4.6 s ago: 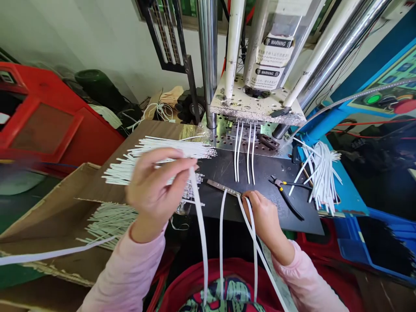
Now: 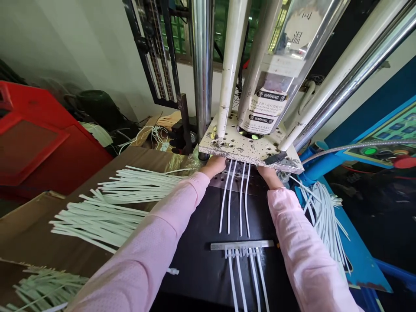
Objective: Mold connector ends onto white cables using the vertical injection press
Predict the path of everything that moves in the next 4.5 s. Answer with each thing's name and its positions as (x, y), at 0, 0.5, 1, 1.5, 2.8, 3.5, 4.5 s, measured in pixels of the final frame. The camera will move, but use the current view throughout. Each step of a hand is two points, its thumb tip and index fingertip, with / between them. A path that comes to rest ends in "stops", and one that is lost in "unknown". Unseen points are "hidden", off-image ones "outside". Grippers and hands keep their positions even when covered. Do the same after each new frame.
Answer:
metal cable fixture bar: (242, 245) (242, 245) (242, 245) (242, 245) (242, 245) (231, 252) (223, 250)
bunch of four white cables: (248, 281) (248, 281) (248, 281) (248, 281) (248, 281) outside outside
left hand: (223, 163)/(225, 157) (228, 163)/(232, 160) (231, 164)/(234, 164) (198, 253)/(189, 213) (177, 286)/(179, 246) (223, 270)/(227, 264) (207, 267)/(213, 254)

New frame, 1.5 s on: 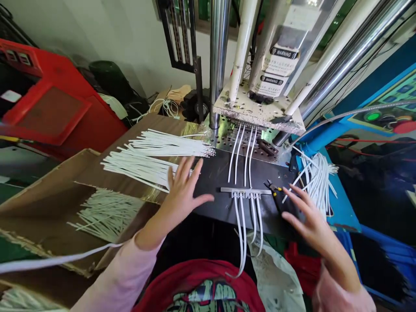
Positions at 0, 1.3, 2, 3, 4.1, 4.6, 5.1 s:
metal cable fixture bar: (245, 191) (245, 191) (237, 189) (231, 187) (240, 185) (229, 197) (229, 197)
bunch of four white cables: (249, 224) (249, 224) (242, 247) (225, 226) (170, 174) (158, 176) (155, 178)
left hand: (212, 190)/(205, 160) (196, 211)/(197, 184) (231, 193)/(234, 192) (222, 183)/(225, 182) (155, 133)/(190, 126) (192, 179)/(189, 171) (202, 155)/(205, 156)
right hand: (284, 210)/(283, 189) (279, 233)/(286, 209) (243, 196)/(240, 198) (240, 198)/(242, 208) (240, 193)/(244, 191) (221, 176)/(220, 175) (213, 160)/(212, 162)

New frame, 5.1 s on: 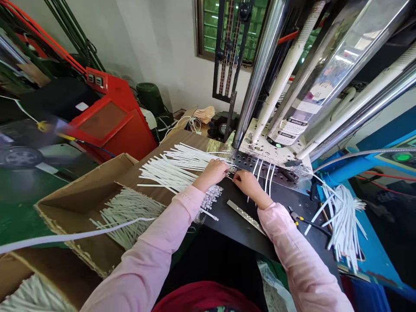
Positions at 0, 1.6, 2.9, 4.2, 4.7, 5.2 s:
metal cable fixture bar: (247, 218) (246, 216) (253, 225) (256, 229) stops
short white cable: hidden (296, 290) (288, 278) (298, 302) stops
short white cable: hidden (217, 284) (239, 284) (258, 286) stops
short white cable: hidden hidden hidden hidden (245, 256) (157, 310)
short white cable: hidden hidden hidden (232, 171) (234, 181) outside
left hand: (225, 173)/(228, 174) (213, 222)/(225, 220) (245, 221)/(244, 223) (228, 155)/(245, 155) (229, 216)/(237, 216) (204, 211)/(207, 209)
right hand: (234, 179)/(234, 180) (261, 225)/(257, 226) (259, 230)/(253, 229) (245, 173)/(241, 174) (272, 186)/(270, 189) (372, 233)/(374, 222)

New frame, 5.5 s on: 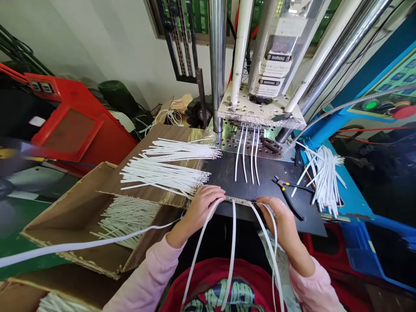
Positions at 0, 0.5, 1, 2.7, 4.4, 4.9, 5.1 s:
metal cable fixture bar: (250, 127) (250, 127) (250, 127) (260, 128) (253, 203) stops
metal cable fixture bar: (239, 201) (239, 201) (239, 199) (240, 178) hidden hidden hidden
short white cable: (237, 154) (237, 154) (237, 154) (238, 161) (239, 230) stops
short white cable: (244, 155) (244, 155) (244, 155) (241, 163) (249, 228) stops
short white cable: (252, 156) (252, 156) (252, 156) (252, 164) (261, 229) stops
short white cable: (256, 157) (256, 157) (256, 157) (257, 167) (267, 229) stops
short white cable: (272, 253) (272, 249) (269, 237) (248, 203) (255, 159) stops
short white cable: (233, 254) (232, 251) (233, 245) (220, 207) (243, 160) stops
short white cable: (196, 251) (209, 246) (214, 239) (212, 206) (240, 160) stops
short white cable: (276, 247) (279, 246) (273, 236) (246, 200) (257, 159) stops
left hand: (222, 199)/(226, 199) (224, 197)/(227, 197) (224, 197)/(228, 198) (219, 185)/(224, 180) unknown
right hand: (259, 204)/(256, 203) (258, 204)/(253, 204) (255, 201)/(251, 204) (281, 126)/(276, 132) (257, 127)/(257, 121) unknown

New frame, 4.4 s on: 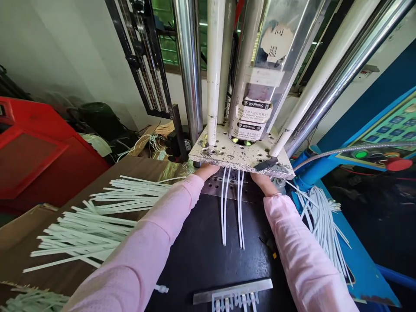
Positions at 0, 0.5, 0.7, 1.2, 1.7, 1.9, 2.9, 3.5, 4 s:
metal cable fixture bar: (233, 291) (233, 291) (233, 291) (233, 291) (233, 291) (233, 291) (233, 291) (214, 291) (208, 299)
short white cable: (218, 306) (218, 306) (218, 306) (218, 306) (218, 306) (218, 306) (218, 306) (214, 311) outside
short white cable: (227, 305) (227, 305) (227, 305) (227, 305) (227, 305) (227, 305) (227, 305) outside outside
short white cable: (244, 303) (244, 303) (244, 303) (244, 303) (244, 303) (244, 303) (244, 303) (241, 300) outside
short white cable: (254, 302) (254, 302) (254, 302) (254, 302) (254, 302) (254, 302) (254, 302) (250, 300) outside
short white cable: (242, 211) (241, 210) (241, 209) (242, 213) (235, 225) stops
translucent plastic runner scrap: (236, 299) (236, 299) (236, 299) (236, 299) (236, 299) (236, 299) (236, 299) (245, 278) hidden

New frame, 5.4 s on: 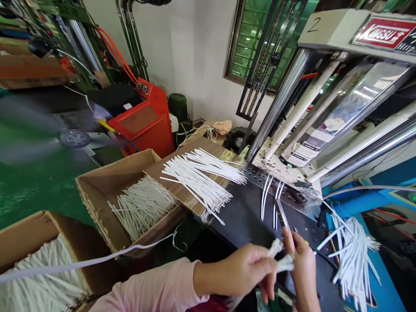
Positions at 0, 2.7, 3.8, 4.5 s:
metal cable fixture bar: (285, 224) (245, 224) (252, 232) (252, 236)
short white cable: hidden (278, 305) (280, 304) outside
short white cable: hidden hidden (225, 253) (233, 268)
right hand: (281, 230)/(279, 239) (263, 235)/(260, 234) (264, 234)/(261, 233) (264, 238)/(261, 237)

